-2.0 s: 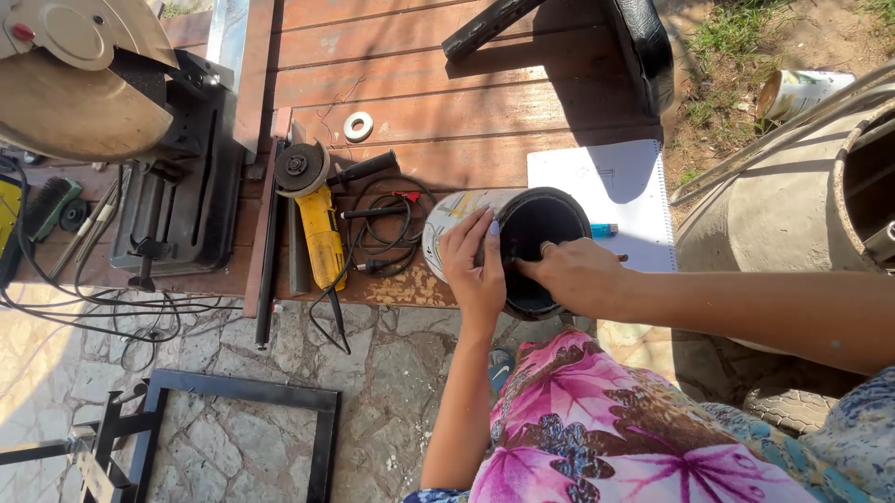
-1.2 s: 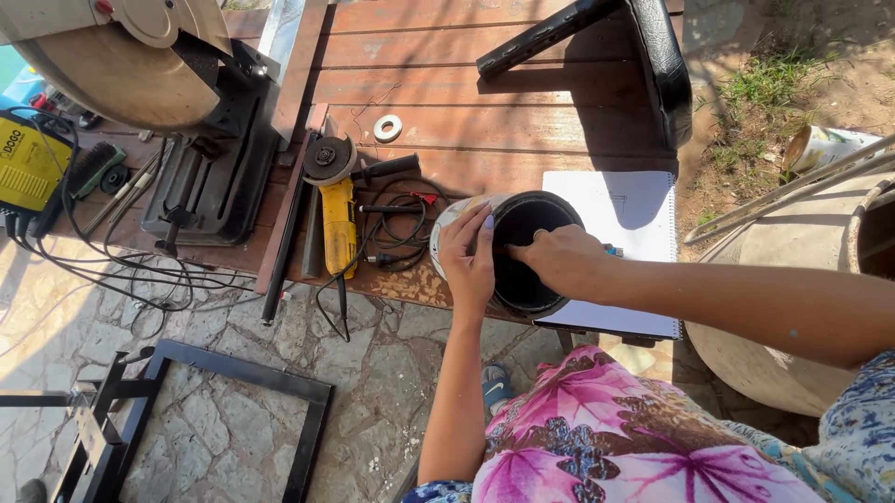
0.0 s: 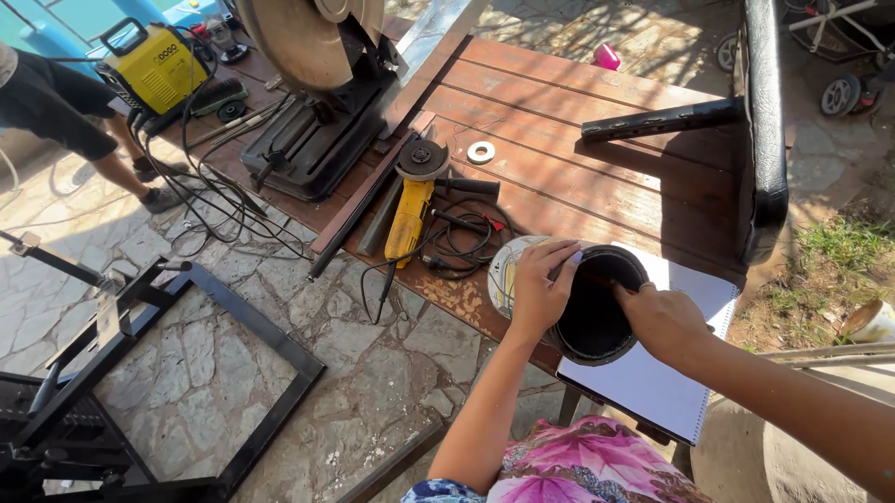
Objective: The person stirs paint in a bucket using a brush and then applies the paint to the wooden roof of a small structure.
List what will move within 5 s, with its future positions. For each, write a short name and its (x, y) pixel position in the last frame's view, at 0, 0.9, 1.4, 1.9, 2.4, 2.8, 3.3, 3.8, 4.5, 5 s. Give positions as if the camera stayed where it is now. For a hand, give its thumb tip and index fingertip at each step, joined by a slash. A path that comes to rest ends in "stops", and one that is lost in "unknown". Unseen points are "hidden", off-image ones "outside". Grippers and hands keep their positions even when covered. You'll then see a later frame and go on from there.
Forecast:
can of black paint: (579, 296) (560, 289) (554, 283) (549, 291) (550, 291) (548, 289) (546, 288) (543, 287) (547, 286) (549, 281)
paintbrush with orange handle: (607, 284) (570, 319) (600, 291) (583, 264) (556, 279) (563, 314) (567, 283) (569, 286) (587, 294) (573, 303)
left hand: (578, 256)/(581, 245) (557, 248)/(565, 239) (548, 238)/(558, 230) (552, 246)/(561, 237) (543, 243)/(554, 238) (540, 244)/(549, 238) (537, 243)/(546, 236) (536, 241)/(543, 234) (541, 241)/(550, 234) (542, 237)/(552, 231)
right hand: (642, 315)/(622, 292) (611, 326)/(560, 319) (642, 325)/(612, 291) (603, 285)/(591, 270) (578, 299)/(554, 280) (607, 329)/(570, 315) (603, 301)/(570, 279) (600, 296)/(578, 284) (637, 312)/(605, 292) (613, 329)/(594, 320)

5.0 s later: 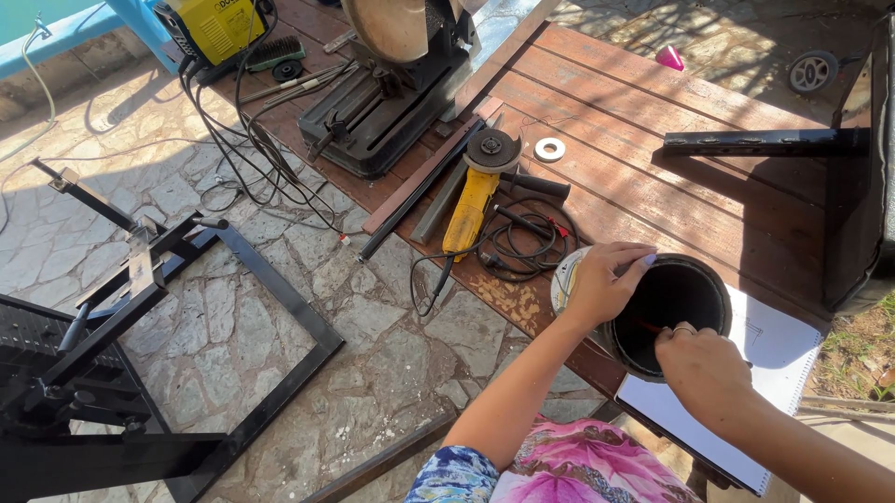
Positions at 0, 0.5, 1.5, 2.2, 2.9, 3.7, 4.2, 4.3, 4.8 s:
can of black paint: (646, 307) (645, 304) (651, 312) (655, 308) (665, 322) (663, 317) (659, 319) (658, 318) (664, 323)
paintbrush with orange handle: (654, 330) (660, 342) (644, 354) (664, 341) (679, 318) (671, 348) (692, 309) (696, 304) (688, 352)
left hand: (647, 260)/(657, 254) (643, 257)/(652, 250) (655, 266)/(664, 258) (654, 262)/(663, 254) (678, 281)/(688, 273) (678, 273)/(684, 265) (676, 274)/(683, 268) (677, 274)/(683, 267) (690, 282)/(695, 277)
right hand: (699, 365)/(676, 352) (701, 375)/(686, 377) (689, 385)/(650, 361) (695, 379)/(679, 354) (701, 362)/(684, 319) (722, 374)/(681, 363) (727, 341)/(695, 309) (729, 346)/(704, 307) (735, 380)/(698, 366)

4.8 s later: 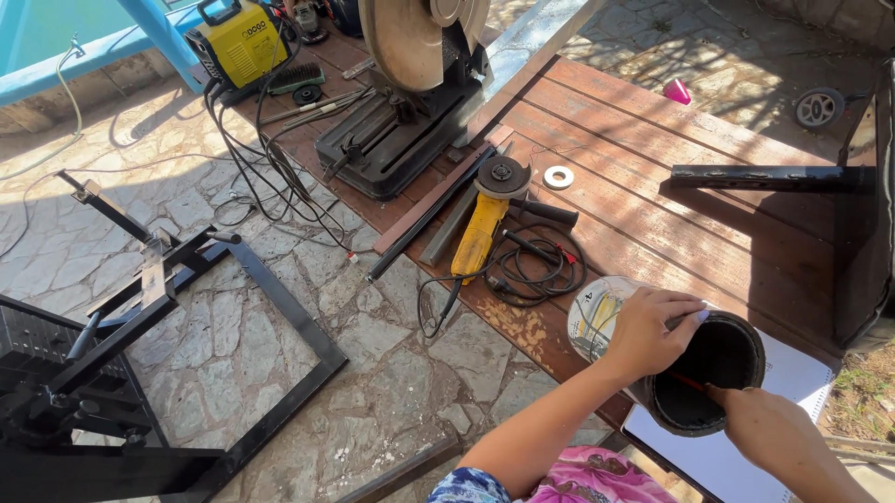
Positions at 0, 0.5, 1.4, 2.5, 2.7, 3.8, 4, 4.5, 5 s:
can of black paint: (674, 355) (672, 357) (675, 346) (688, 347) (690, 350) (700, 352) (696, 351) (691, 349) (689, 347)
paintbrush with orange handle: (698, 386) (694, 393) (715, 359) (671, 384) (678, 357) (666, 364) (720, 357) (687, 343) (682, 364)
left hand: (700, 314)/(706, 310) (699, 322)/(705, 315) (684, 307)/(695, 299) (698, 306)/(708, 299) (697, 306)/(707, 297) (701, 308)/(713, 300) (696, 304)/(711, 297) (685, 299)/(697, 291) (676, 290)/(692, 283)
right hand: (747, 416)/(708, 400) (727, 409)/(707, 391) (783, 423)/(741, 380) (710, 426)/(690, 397) (711, 406)/(692, 367) (698, 414)/(680, 378) (734, 402)/(724, 364) (709, 393)/(694, 351) (706, 411)/(689, 374)

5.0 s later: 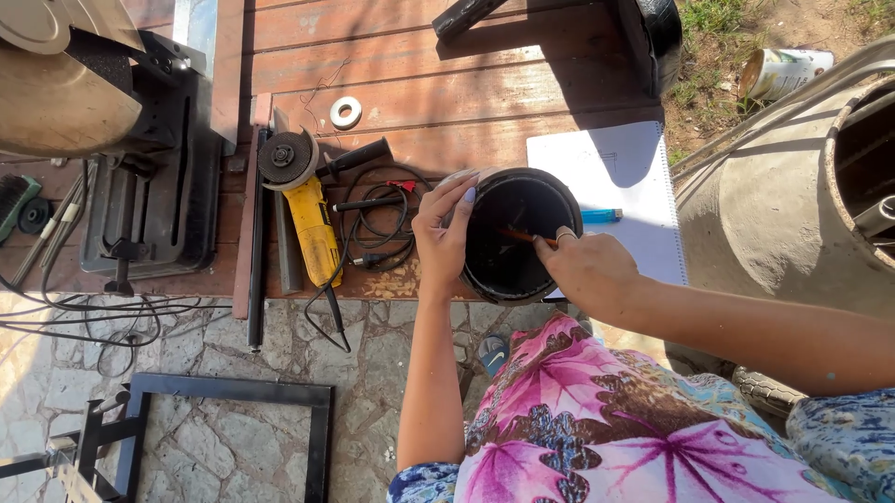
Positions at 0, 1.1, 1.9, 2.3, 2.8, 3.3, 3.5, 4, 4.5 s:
can of black paint: (512, 235) (513, 241) (518, 240) (514, 240) (521, 245) (521, 248) (522, 248) (518, 248) (531, 248)
paintbrush with orange handle: (529, 238) (534, 220) (532, 262) (555, 207) (537, 269) (561, 226) (562, 246) (534, 241) (558, 264)
left hand: (468, 192)/(476, 174) (483, 201)/(489, 185) (493, 203)/(498, 188) (495, 208)/(497, 192) (503, 216)/(507, 198) (505, 219)/(509, 201) (503, 218)/(510, 201) (502, 220)/(507, 204) (531, 222)/(535, 204)
right hand: (569, 264)/(540, 241) (573, 251)/(546, 223) (575, 274)/(555, 260) (596, 238)/(566, 211) (584, 296)/(555, 266) (595, 262)/(568, 227) (598, 281)/(580, 253) (576, 270)/(546, 241) (587, 290)/(574, 274)

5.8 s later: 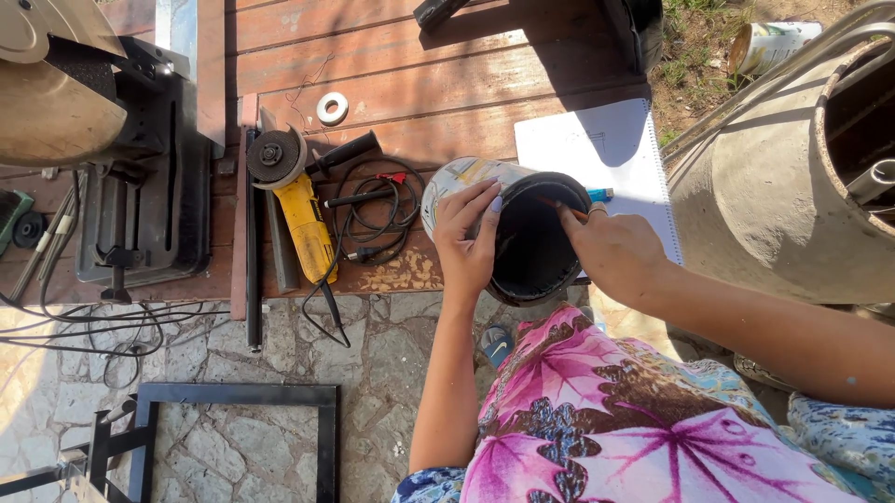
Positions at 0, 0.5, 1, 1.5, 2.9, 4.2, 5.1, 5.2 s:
can of black paint: (513, 229) (517, 227) (523, 222) (527, 220) (534, 221) (495, 232) (465, 241) (465, 244)
paintbrush with orange handle: (555, 205) (519, 219) (547, 246) (567, 206) (563, 228) (548, 258) (538, 229) (543, 230)
left hand: (492, 199)/(497, 181) (500, 197)/(504, 181) (512, 190)/(516, 173) (511, 186)/(517, 169) (516, 190)/(522, 174) (461, 198)/(469, 182) (454, 214)/(459, 197) (454, 222)/(460, 202)
right hand: (589, 240)/(564, 209) (567, 257)/(534, 223) (576, 277)/(559, 256) (584, 242)/(575, 214) (591, 263)/(581, 237) (623, 289)/(599, 271) (608, 262)/(567, 236) (591, 261)/(565, 241)

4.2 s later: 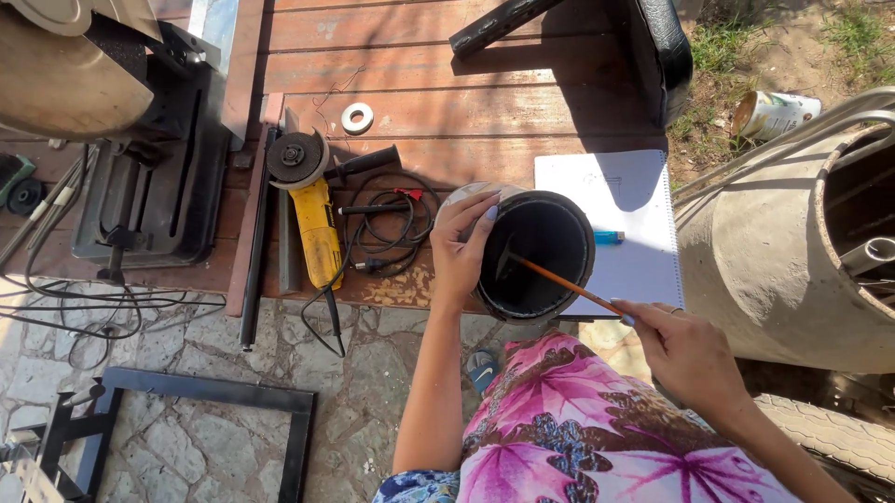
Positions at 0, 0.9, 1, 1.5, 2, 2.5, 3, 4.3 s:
can of black paint: (519, 250) (489, 255) (489, 258) (482, 257) (486, 251) (498, 249) (492, 249) (502, 252)
paintbrush with orange handle: (564, 282) (555, 253) (561, 255) (524, 278) (549, 268) (541, 280) (545, 262) (548, 270)
left hand: (490, 212)/(498, 198) (482, 227)/(488, 211) (481, 235)/(489, 216) (468, 238)/(478, 221) (456, 221)/(465, 203) (488, 220)/(493, 202) (472, 215)/(476, 198) (489, 217)/(493, 202)
right hand: (635, 321)/(612, 301) (622, 293)/(583, 263) (605, 290)/(581, 268) (529, 286)/(527, 277) (554, 272)/(548, 263) (526, 278)/(517, 279) (535, 265)/(535, 249) (534, 265)/(529, 258)

